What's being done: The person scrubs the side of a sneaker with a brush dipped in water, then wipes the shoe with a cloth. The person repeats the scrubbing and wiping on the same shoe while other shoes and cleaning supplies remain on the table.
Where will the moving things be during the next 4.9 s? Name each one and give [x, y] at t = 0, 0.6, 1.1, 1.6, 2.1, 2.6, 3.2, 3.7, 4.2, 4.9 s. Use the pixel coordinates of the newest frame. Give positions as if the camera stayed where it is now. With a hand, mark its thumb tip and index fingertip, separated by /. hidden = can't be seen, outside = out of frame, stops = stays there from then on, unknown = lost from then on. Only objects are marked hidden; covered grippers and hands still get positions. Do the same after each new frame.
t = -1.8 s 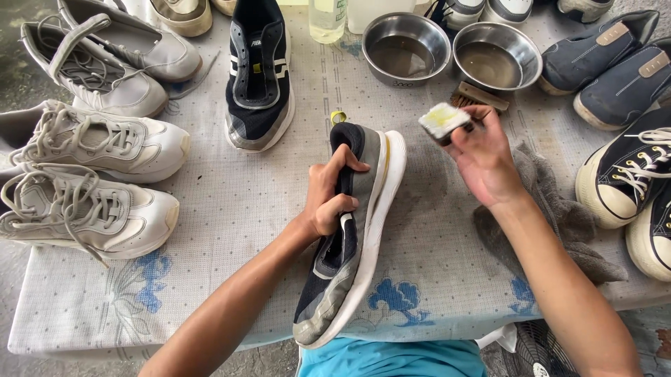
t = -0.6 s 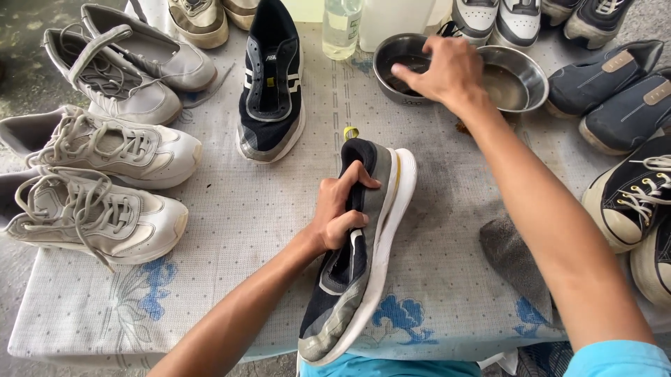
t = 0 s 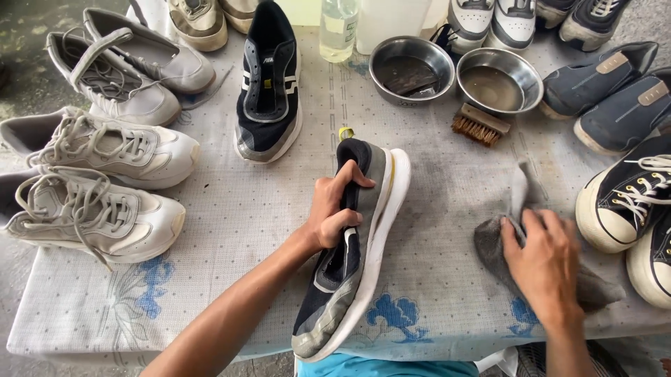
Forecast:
gray cloth: [533, 249] [450, 188] [459, 198] [457, 168] [432, 188] [437, 178] [451, 193] [429, 186] [449, 216] [425, 233]
left hand: [355, 221]/[365, 192] [358, 222]/[368, 188] [358, 222]/[367, 190] [360, 223]/[369, 191] [359, 222]/[369, 189] [359, 219]/[370, 187] [362, 224]/[371, 192] [361, 222]/[370, 192] [363, 222]/[372, 191] [369, 225]/[375, 194]
right hand: [503, 225]/[519, 224] [461, 172]/[450, 151] [460, 154]/[476, 125] [471, 172]/[463, 147] [418, 172]/[387, 159] [413, 203]/[397, 188] [454, 181]/[428, 164] [414, 196]/[405, 167] [418, 210]/[396, 202] [398, 234]/[397, 210]

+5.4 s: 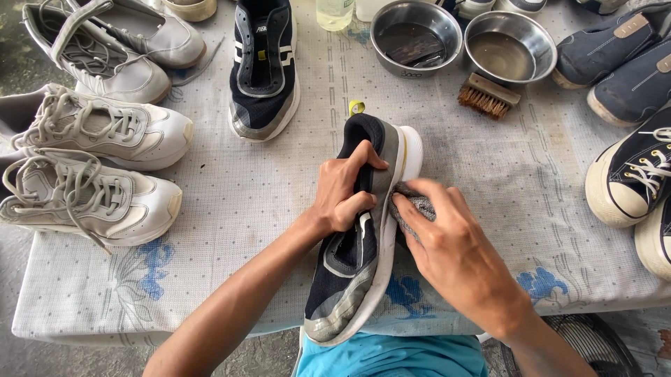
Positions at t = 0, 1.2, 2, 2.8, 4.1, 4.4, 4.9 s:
gray cloth: [423, 209] [440, 212] [449, 286] [416, 224] [445, 142] [439, 176] [456, 154]
right hand: [407, 232]/[398, 194] [426, 184]/[428, 151] [417, 263]/[402, 238] [395, 230]/[381, 206] [420, 135]/[411, 103] [410, 151]/[398, 124] [431, 135]/[412, 115]

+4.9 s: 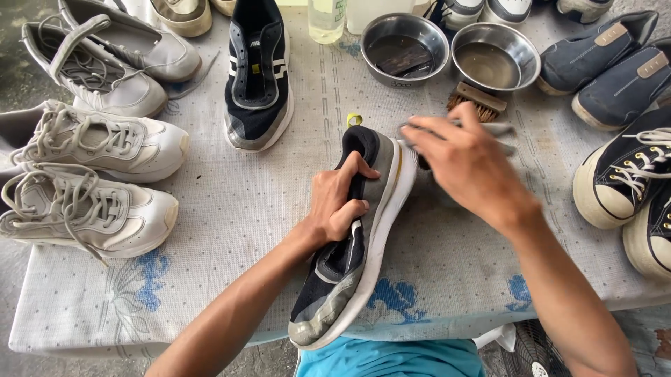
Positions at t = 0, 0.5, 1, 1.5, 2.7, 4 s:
black and gray sneaker with white sole: [354, 241] [347, 235] [350, 240] [358, 242] [348, 236] [339, 230]
gray cloth: [446, 162] [419, 201] [425, 203] [423, 251] [406, 250] [551, 238]
left hand: [363, 208]/[370, 180] [351, 203]/[361, 177] [354, 206]/[365, 177] [367, 212]/[374, 184] [346, 201]/[360, 176] [342, 197]/[358, 171]
right hand: [422, 144]/[403, 125] [386, 236]/[379, 207] [404, 167]/[400, 148] [401, 237]/[392, 219] [414, 207]/[420, 182] [529, 164]/[531, 130]

